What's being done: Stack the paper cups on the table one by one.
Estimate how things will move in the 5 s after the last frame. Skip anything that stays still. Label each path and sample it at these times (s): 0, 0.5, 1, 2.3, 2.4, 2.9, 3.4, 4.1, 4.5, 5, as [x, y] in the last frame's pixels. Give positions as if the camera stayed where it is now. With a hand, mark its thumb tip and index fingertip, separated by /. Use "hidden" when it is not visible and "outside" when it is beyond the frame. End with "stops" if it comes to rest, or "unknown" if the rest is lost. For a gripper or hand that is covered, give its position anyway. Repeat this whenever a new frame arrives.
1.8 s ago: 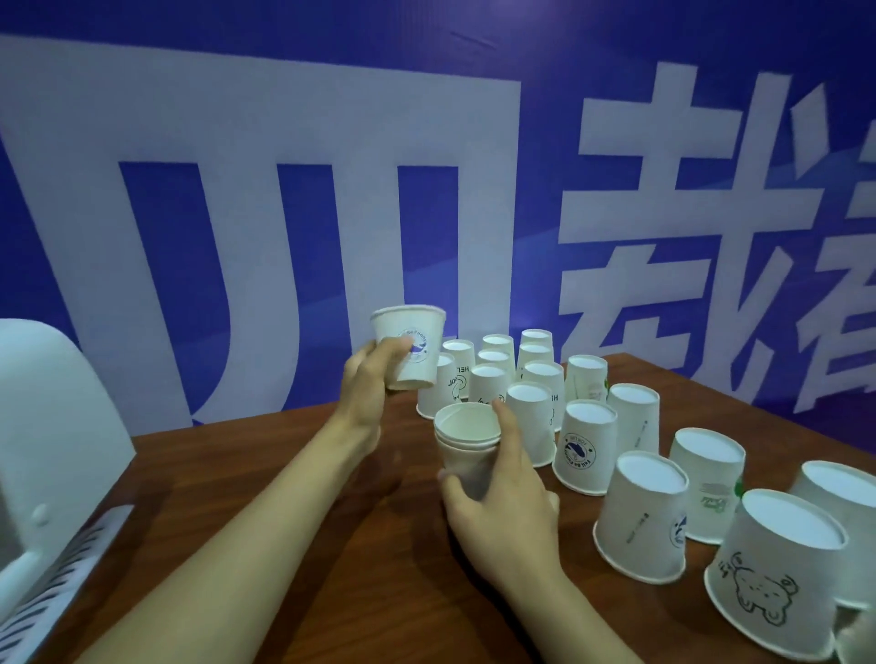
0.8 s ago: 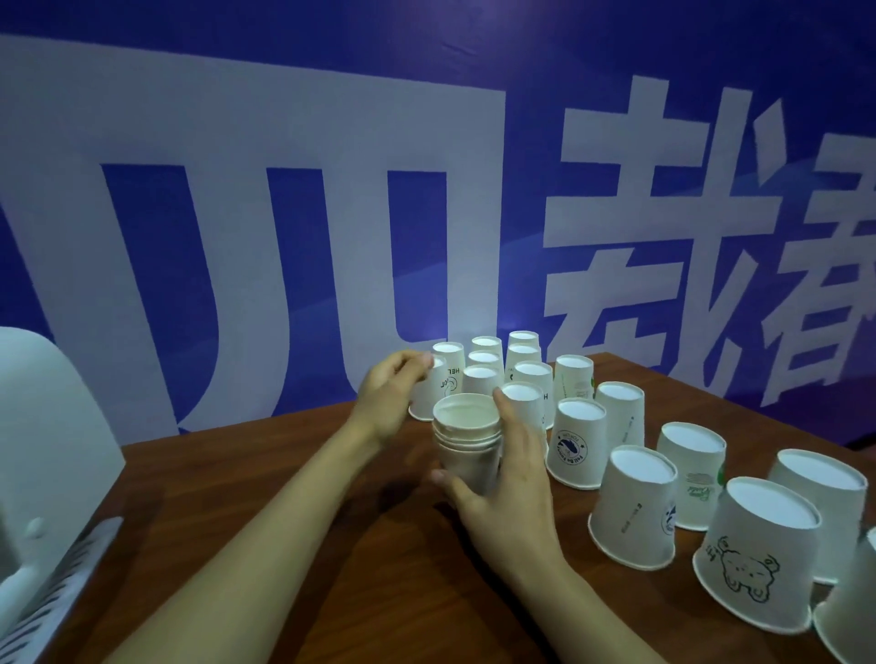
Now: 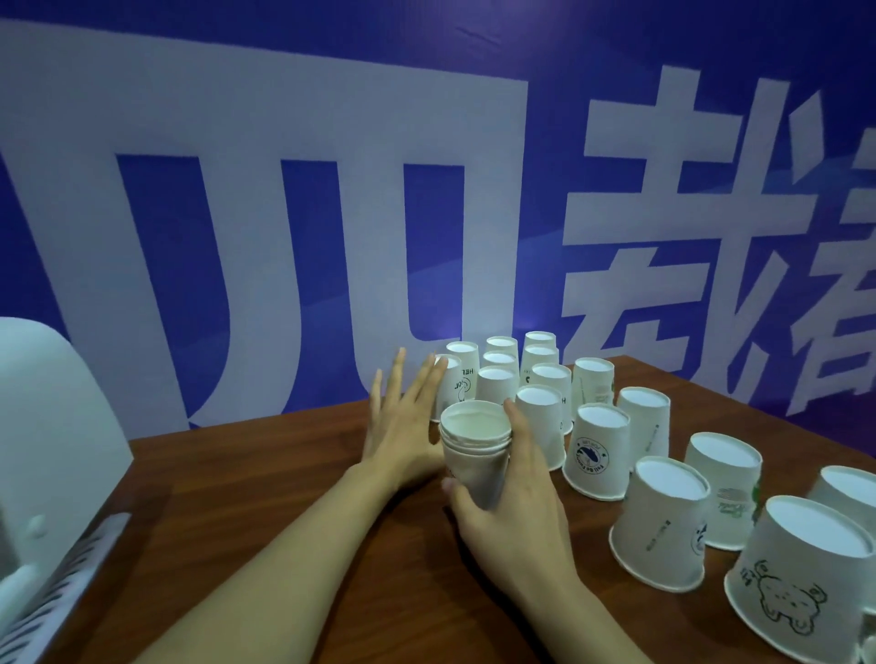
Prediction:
stack of white paper cups: [476, 456] [476, 457] [475, 457] [477, 454] [477, 458] [470, 542] [473, 574] [471, 573] [481, 572] [541, 610]
white paper cup with dark print: [446, 385] [441, 387] [437, 407] [478, 420] [480, 423] hidden hidden hidden hidden hidden
paper cup with blue whale logo: [662, 524] [662, 524] [662, 524] [662, 524] [662, 524] [650, 498] [569, 422] [477, 483] [482, 490] hidden
paper cup with bear drawing: [801, 578] [801, 578] [801, 578] [801, 578] [801, 578] [801, 578] [801, 578] [801, 578] [801, 578] [718, 540]
left hand: [469, 426]/[442, 352] [467, 420]/[433, 347] [456, 423]/[421, 375] [485, 402]/[483, 380] [485, 411]/[486, 391] [513, 560]/[472, 471] [517, 585]/[476, 484] [506, 578]/[471, 477] [517, 583]/[479, 481] [582, 645]/[539, 516]
right hand: [446, 481]/[510, 393] [442, 484]/[509, 393] [443, 484]/[507, 396] [431, 497]/[522, 399] [442, 501]/[490, 430] [586, 524]/[576, 446] [574, 474]/[619, 398] [471, 441]/[477, 440] [536, 481]/[550, 433] [703, 556]/[715, 455]

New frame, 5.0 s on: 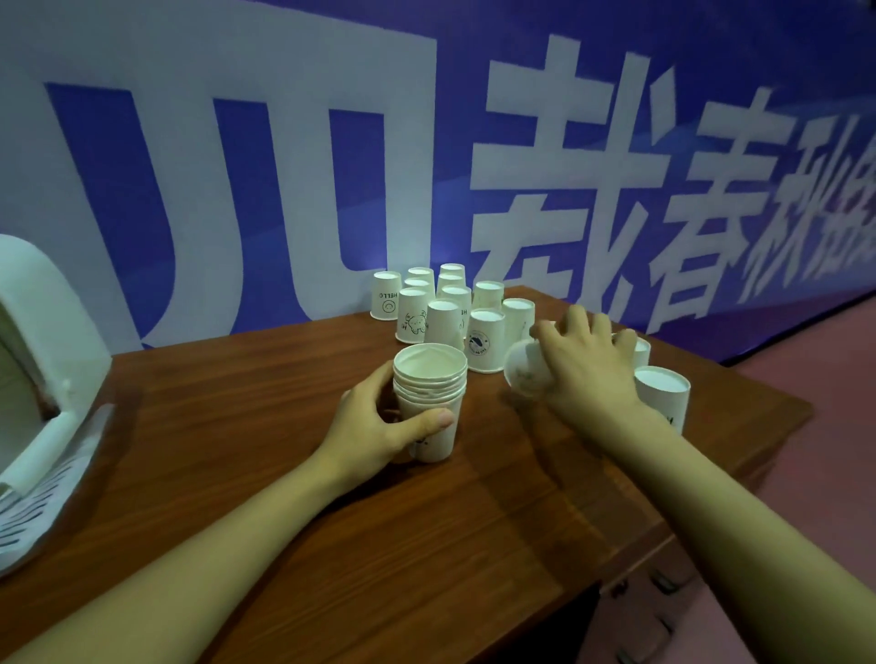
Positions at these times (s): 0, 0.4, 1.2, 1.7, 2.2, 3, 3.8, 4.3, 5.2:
paper cup with bear drawing: [537, 370] [448, 313] [426, 356] [429, 363] [437, 362] hidden hidden hidden hidden
paper cup with HELLO smiley: [661, 398] [661, 398] [661, 398] [661, 398] [647, 406] [442, 307] [437, 357] [437, 359] hidden
paper cup with HELLO smiley: [639, 356] [639, 356] [639, 356] [639, 356] [639, 356] [639, 356] [639, 356] [639, 356] [533, 369]
left hand: [449, 413]/[432, 362] [447, 412]/[431, 358] [439, 411]/[431, 366] [441, 415]/[429, 365] [452, 421]/[440, 374] [450, 422]/[439, 378] [446, 423]/[440, 383] [451, 423]/[442, 378] [452, 421]/[446, 387]
right hand: [528, 379]/[540, 323] [445, 331]/[498, 285] [414, 332]/[434, 308] [416, 355]/[439, 328] [598, 391]/[701, 346] [446, 341]/[480, 309] [408, 339]/[433, 330] [503, 343]/[526, 314] [537, 401]/[561, 358]

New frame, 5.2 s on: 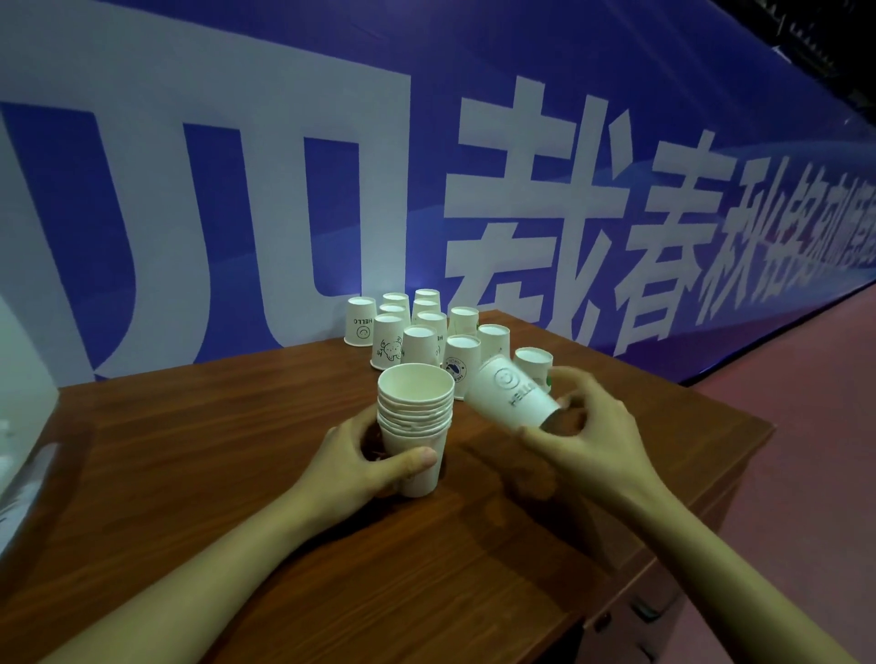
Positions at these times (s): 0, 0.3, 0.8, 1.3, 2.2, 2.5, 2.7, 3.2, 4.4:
paper cup with HELLO smiley: [512, 397] [486, 417] [401, 343] [403, 353] [414, 388] [417, 383] hidden hidden hidden
paper cup with green print: [532, 370] [532, 370] [532, 370] [532, 370] [532, 370] [532, 370] [519, 379] [458, 361] [406, 377]
right hand: [516, 430]/[538, 385] [488, 444]/[517, 431] [409, 381]/[446, 357] [425, 346]/[445, 325] [391, 382]/[412, 351] [502, 353]/[536, 327] [494, 369]/[541, 315] [453, 365]/[473, 350] [395, 361]/[408, 349]

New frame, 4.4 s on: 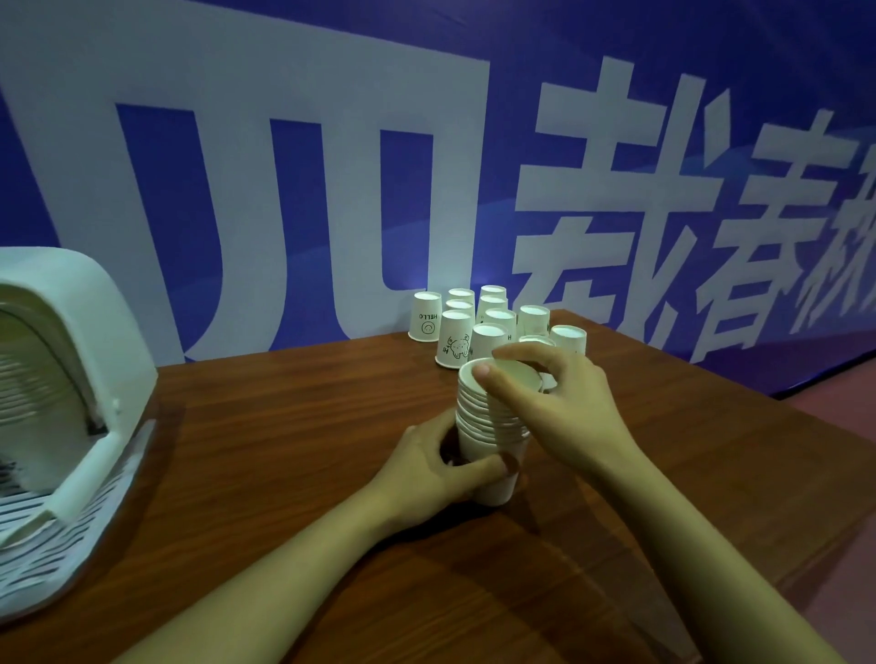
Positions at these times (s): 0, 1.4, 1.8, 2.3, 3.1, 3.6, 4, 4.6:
stack of white paper cups: [491, 438] [475, 411] [475, 411] [473, 409] stops
paper cup with green print: [495, 383] [492, 361] hidden hidden hidden hidden hidden hidden
paper cup with blue whale logo: [535, 352] [544, 369] [541, 376] [538, 370] [480, 355] [476, 359] [477, 359] hidden
left hand: [506, 460]/[500, 425] [509, 437]/[488, 403] [506, 437]/[485, 402] [508, 432]/[482, 404] [497, 430]/[475, 393] [502, 427]/[473, 395] stops
right hand: [477, 363]/[489, 350] [510, 373]/[529, 348] [543, 361]/[566, 345] [525, 374]/[549, 351] [501, 347]/[496, 301] [501, 344]/[475, 328] [532, 371]/[561, 324] [541, 360]/[579, 329]

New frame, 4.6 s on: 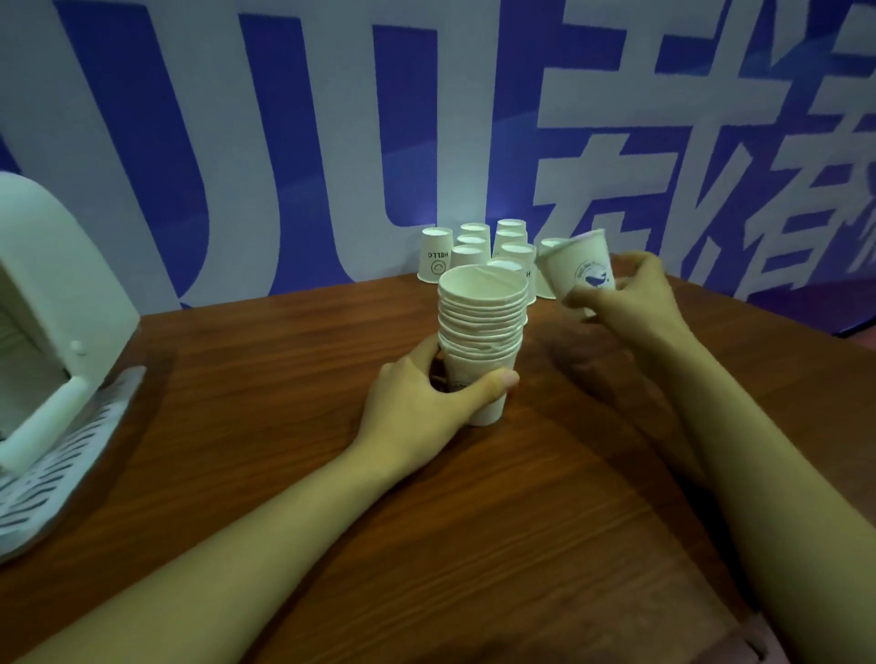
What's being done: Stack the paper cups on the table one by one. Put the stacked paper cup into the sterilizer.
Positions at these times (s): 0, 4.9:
stack of white paper cups: [482, 344] outside
left hand: [515, 371]/[484, 341] [226, 336]/[194, 304]
right hand: [564, 295]/[610, 259] [449, 340]/[442, 368]

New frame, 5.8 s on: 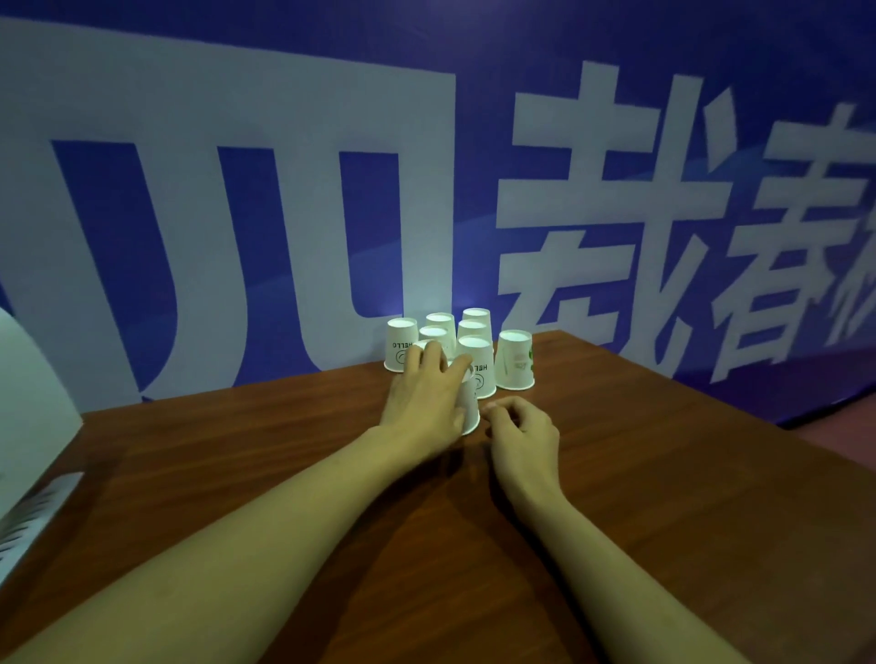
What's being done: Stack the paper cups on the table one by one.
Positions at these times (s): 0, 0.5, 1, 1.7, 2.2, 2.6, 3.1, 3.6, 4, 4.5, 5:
paper cup with HELLO smiley: [458, 401] [417, 412] [486, 400] [470, 413] [471, 414] [463, 414] [455, 420] [399, 416] [417, 413] [420, 414] [404, 402]
paper cup with bear drawing: [428, 372] [428, 372] [428, 372] [429, 370] [425, 345] [447, 347] [457, 390] [401, 389] [423, 391] [425, 391] [409, 381]
paper cup with HELLO smiley: [475, 367] [475, 367] [475, 367] [475, 367] [475, 367] [475, 367] [475, 367] [475, 367] [474, 366] [490, 357] [405, 341]
left hand: [461, 405]/[465, 356] [419, 387]/[417, 378] [432, 431]/[437, 433] [450, 394]/[407, 366] [415, 337]/[402, 348] [436, 315]/[423, 327] [496, 395]/[457, 363] [436, 420]/[386, 391] [448, 425]/[407, 391] [450, 426]/[414, 393] [436, 412]/[401, 384]
right hand: [494, 406]/[482, 416] [486, 409]/[480, 416] [456, 408]/[508, 360] [442, 441]/[472, 404] [444, 440]/[470, 413] [439, 444]/[464, 416] [430, 450]/[454, 408] [439, 422]/[458, 398] [457, 378]/[480, 326] [469, 337]/[513, 313] [412, 344]/[420, 358]

